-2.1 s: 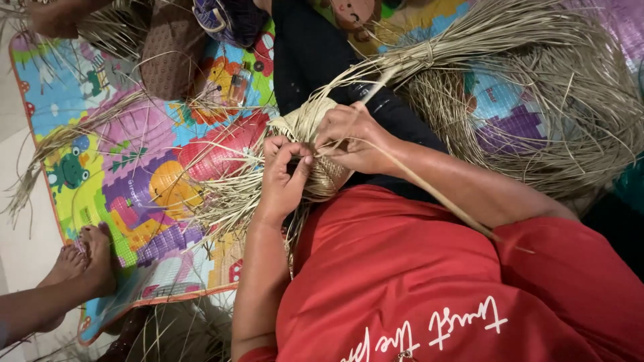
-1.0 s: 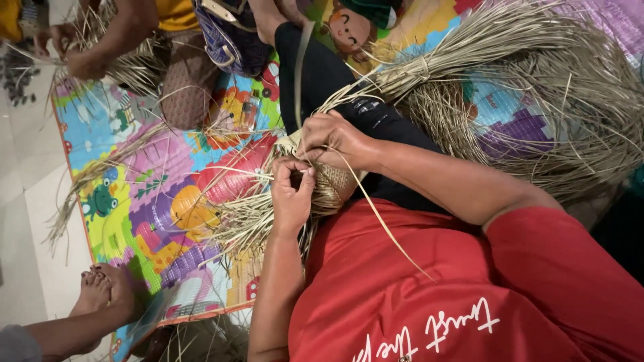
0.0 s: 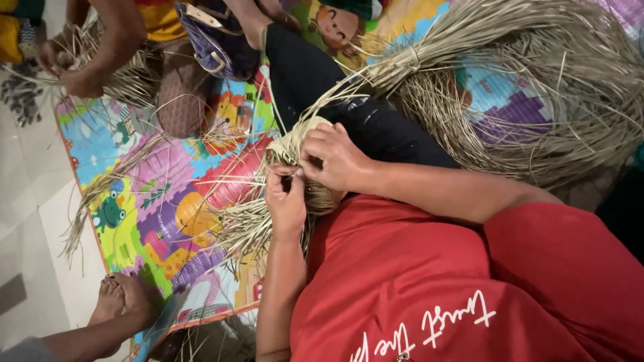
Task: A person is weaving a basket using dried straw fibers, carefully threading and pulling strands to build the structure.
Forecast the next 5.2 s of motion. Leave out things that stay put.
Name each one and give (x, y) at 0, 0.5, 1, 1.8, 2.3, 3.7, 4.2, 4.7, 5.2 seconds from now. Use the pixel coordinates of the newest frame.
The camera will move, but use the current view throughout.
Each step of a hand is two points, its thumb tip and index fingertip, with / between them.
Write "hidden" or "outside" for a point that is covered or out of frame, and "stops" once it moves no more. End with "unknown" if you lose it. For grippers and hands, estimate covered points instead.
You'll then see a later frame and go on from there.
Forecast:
partly woven straw basket: (307, 169) (312, 174) (313, 175) (316, 178) (312, 181) (317, 182) (314, 179) stops
left hand: (302, 170)/(297, 175) (301, 168)/(296, 172) (304, 167)/(299, 170) (306, 169)/(307, 169) (310, 173)/(308, 169) (308, 169)/(304, 172) (303, 170)/(305, 172) (301, 169)/(299, 170) (301, 167)/(301, 161)
right hand: (298, 163)/(307, 161) (314, 164)/(305, 152) (300, 160)/(319, 156) (307, 157)/(306, 152) (312, 174)/(312, 171) (297, 167)/(287, 155) (306, 161)/(314, 160) (308, 162)/(309, 150) (299, 160)/(317, 158)

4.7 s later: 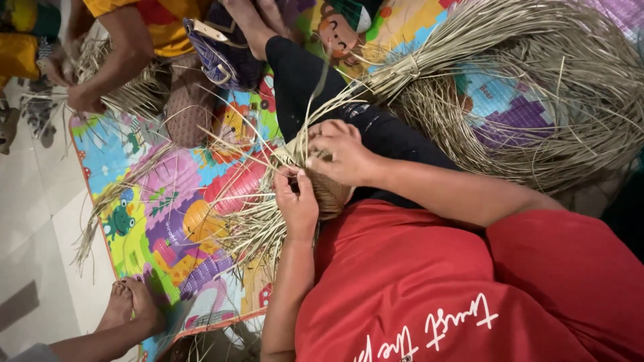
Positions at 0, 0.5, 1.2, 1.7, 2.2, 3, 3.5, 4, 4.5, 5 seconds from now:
left hand: (302, 171)/(300, 172) (302, 169)/(301, 163) (307, 174)/(309, 168) (302, 173)/(304, 169) (304, 170)/(303, 167) (297, 173)/(295, 173) (299, 176)/(296, 176) (299, 173)/(296, 173) (277, 171)/(274, 172) (269, 217)/(265, 215)
right hand: (308, 164)/(310, 153) (299, 163)/(317, 161) (308, 173)/(318, 166) (291, 163)/(294, 155) (291, 160)/(289, 152) (309, 155)/(312, 150) (303, 130)/(304, 134) (311, 175)/(306, 158) (298, 165)/(309, 162) (296, 164)/(306, 159)

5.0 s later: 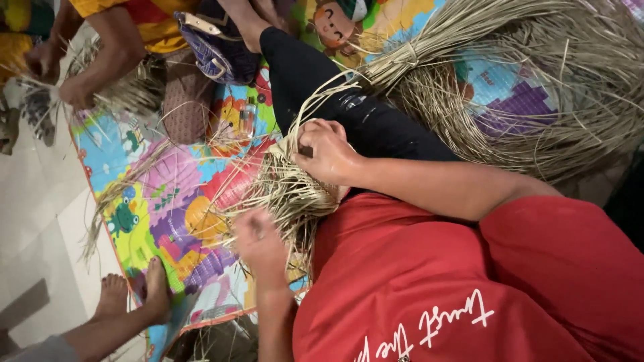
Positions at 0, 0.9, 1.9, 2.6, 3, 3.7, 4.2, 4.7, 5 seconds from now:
partly woven straw basket: (307, 175) (316, 176) (322, 175) (315, 181) stops
left hand: (267, 215)/(264, 213) (297, 169)/(297, 169) (298, 161)/(295, 164) (293, 163)/(289, 168) (290, 168)/(287, 172) (295, 164)/(291, 167) (295, 163)/(298, 163) stops
right hand: (294, 161)/(305, 156) (300, 168)/(310, 159) (290, 160)/(287, 159) (295, 151)/(302, 147) (299, 159)/(295, 155) (295, 151)/(296, 150) (294, 165)/(301, 162) stops

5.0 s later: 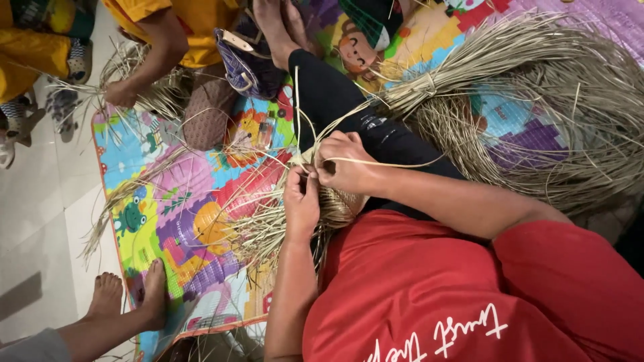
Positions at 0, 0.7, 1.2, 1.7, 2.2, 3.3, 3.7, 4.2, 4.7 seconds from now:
partly woven straw basket: (328, 189) (329, 191) (336, 190) (338, 187) (338, 185) (335, 175) (329, 174) (328, 175) (323, 175)
left hand: (314, 172)/(317, 173) (315, 171)/(319, 170) (312, 173)/(318, 172) (314, 166)/(316, 170) (316, 165)/(314, 168) (307, 167)/(307, 169) (319, 184)/(313, 189) (322, 190)/(321, 193) (313, 192)/(316, 193)
right hand: (317, 174)/(323, 166) (319, 173)/(323, 167) (319, 166)/(317, 163) (306, 162)/(303, 159) (307, 160)/(304, 153) (340, 125)/(339, 130) (348, 126)/(345, 134) (336, 163)/(324, 153) (335, 178)/(327, 151)

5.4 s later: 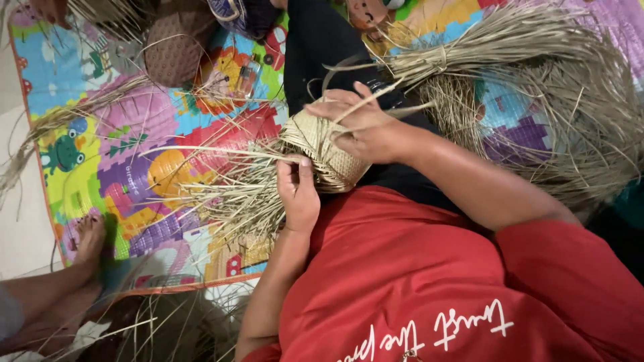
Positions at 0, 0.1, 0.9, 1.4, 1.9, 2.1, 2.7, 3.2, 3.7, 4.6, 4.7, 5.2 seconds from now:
left hand: (304, 161)/(308, 163) (306, 162)/(309, 165) (307, 160)/(307, 160) (238, 190)/(247, 196) (326, 157)/(325, 151) (325, 160)/(318, 155) (326, 165)/(324, 162) (325, 166)/(324, 165) (327, 163)/(325, 163) (318, 162)/(316, 168) stops
right hand: (338, 134)/(312, 115) (342, 140)/(326, 114) (318, 164)/(324, 162) (321, 150)/(326, 149) (327, 151)/(326, 149) (329, 146)/(331, 144) (335, 160)/(329, 158) (320, 152)/(319, 153) (321, 136)/(308, 132) (324, 150)/(332, 149) (328, 144)/(333, 142) (334, 158)/(320, 148)

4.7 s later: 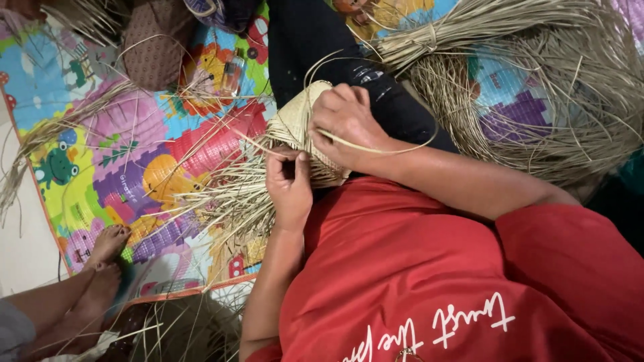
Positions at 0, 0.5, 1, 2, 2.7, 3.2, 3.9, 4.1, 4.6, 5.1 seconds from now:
partly woven straw basket: (308, 137) (307, 136) (307, 136) (313, 137) (316, 137) (313, 136) (312, 134) (313, 138) (322, 139) (313, 143)
right hand: (309, 134)/(314, 132) (317, 148)/(302, 138) (303, 154)/(316, 148) (310, 149)/(311, 148) (305, 150)/(298, 151) (307, 147)/(306, 142) (305, 133)/(312, 130) (318, 118)/(323, 114) (311, 100)/(305, 105) (320, 146)/(307, 136)

